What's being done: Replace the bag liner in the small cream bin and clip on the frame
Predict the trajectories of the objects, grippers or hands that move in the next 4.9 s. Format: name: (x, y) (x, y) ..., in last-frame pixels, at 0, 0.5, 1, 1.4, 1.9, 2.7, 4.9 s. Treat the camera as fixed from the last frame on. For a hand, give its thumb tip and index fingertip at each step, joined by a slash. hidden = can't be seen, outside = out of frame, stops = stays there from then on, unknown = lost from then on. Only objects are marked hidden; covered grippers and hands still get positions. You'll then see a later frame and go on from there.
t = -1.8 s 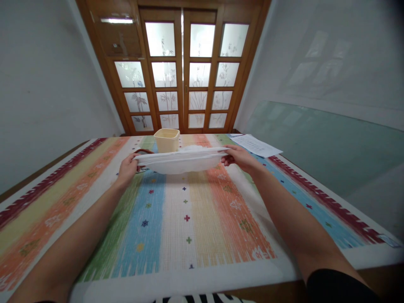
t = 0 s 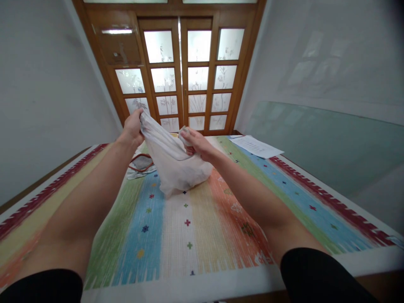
white plastic trash bag: (175, 162) (172, 150) (175, 166) (180, 167) (185, 174) stops
left hand: (144, 106)/(142, 114) (157, 105)/(157, 105) unknown
right hand: (184, 126)/(186, 136) (173, 136)/(176, 141) (175, 148)/(174, 140) (202, 130)/(197, 134) (186, 131)/(186, 140) (185, 148)/(184, 154) (184, 148)/(188, 154)

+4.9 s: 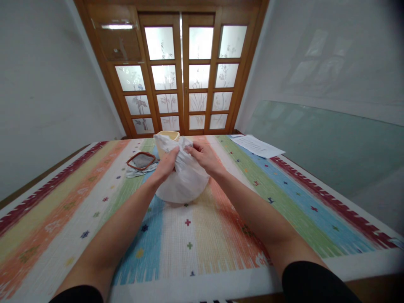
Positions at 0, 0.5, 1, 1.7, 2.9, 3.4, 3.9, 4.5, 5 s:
white plastic trash bag: (183, 173) (180, 171) (184, 178) (182, 175) (180, 177) (182, 179) (181, 179) (184, 182) (184, 178)
left hand: (180, 147)/(181, 153) (175, 144)/(181, 144) (180, 153)/(184, 151) (169, 141)/(181, 141) (169, 140)/(178, 143) (176, 146)/(185, 149) (170, 145)/(175, 148) (181, 152)/(185, 151) (177, 153)/(182, 158)
right hand: (185, 146)/(188, 153) (200, 133)/(197, 140) (201, 131)/(200, 141) (186, 150)/(189, 149) (191, 144)/(190, 146) (183, 156)/(184, 157) (182, 157)/(184, 158) (181, 153)/(183, 158) (192, 143)/(191, 151)

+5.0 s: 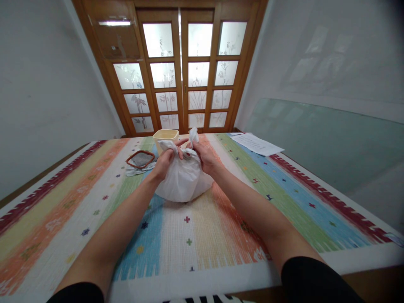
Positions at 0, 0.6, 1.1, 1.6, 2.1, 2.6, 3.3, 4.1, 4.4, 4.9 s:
left hand: (176, 151)/(182, 156) (162, 140)/(168, 148) (186, 165)/(189, 153) (178, 156)/(179, 154) (179, 159)/(180, 157) (181, 160)/(181, 159) (181, 161)/(181, 160) stops
right hand: (191, 141)/(190, 150) (198, 137)/(201, 148) (198, 137)/(195, 145) (183, 158)/(183, 147) (182, 160)/(179, 156) (181, 160)/(177, 158) (182, 162)/(178, 162) (183, 165)/(177, 163) stops

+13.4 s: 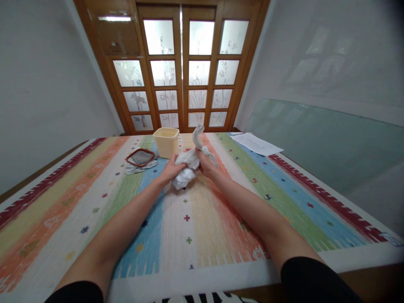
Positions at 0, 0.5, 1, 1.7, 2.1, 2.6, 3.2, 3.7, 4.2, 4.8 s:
white plastic trash bag: (188, 166) (185, 165) (191, 159) (189, 163) (192, 162) (190, 164) (179, 164) (177, 168) (177, 167) (185, 165)
left hand: (187, 165)/(182, 159) (183, 167)/(182, 159) (195, 174)/(189, 157) (188, 171)/(189, 171) (188, 173)/(188, 173) (188, 169)/(188, 167) (172, 161)/(176, 160) (170, 164)/(174, 156) (171, 164)/(174, 156) (181, 181)/(182, 161)
right hand: (196, 147)/(188, 153) (189, 153)/(190, 154) (193, 147)/(191, 152) (189, 150)/(192, 147) (200, 137)/(205, 139) (211, 125)/(208, 144) (194, 140)/(194, 146) (183, 177)/(188, 174) (186, 171)/(183, 169) (192, 158)/(189, 157)

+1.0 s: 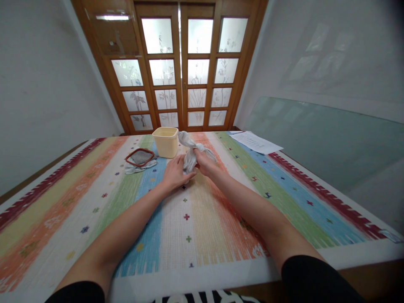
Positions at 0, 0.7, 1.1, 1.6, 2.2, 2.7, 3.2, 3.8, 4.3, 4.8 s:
white plastic trash bag: (190, 158) (188, 162) (192, 161) (189, 163) (178, 164) (177, 167) (177, 166) (184, 164) (182, 160) (182, 160)
left hand: (195, 173)/(188, 156) (187, 171)/(188, 170) (187, 173)/(188, 172) (187, 168)/(188, 167) (171, 160)/(176, 159) (169, 164)/(174, 156) (170, 164)/(174, 155) (181, 180)/(181, 160) (177, 168)/(176, 157) (181, 172)/(175, 152)
right hand: (192, 146)/(190, 152) (188, 149)/(192, 146) (198, 136)/(204, 139) (209, 123)/(206, 143) (193, 139)/(193, 145) (183, 176)/(188, 173) (186, 171)/(182, 168) (191, 157)/(188, 156) (191, 155)/(188, 155) (185, 159)/(181, 159)

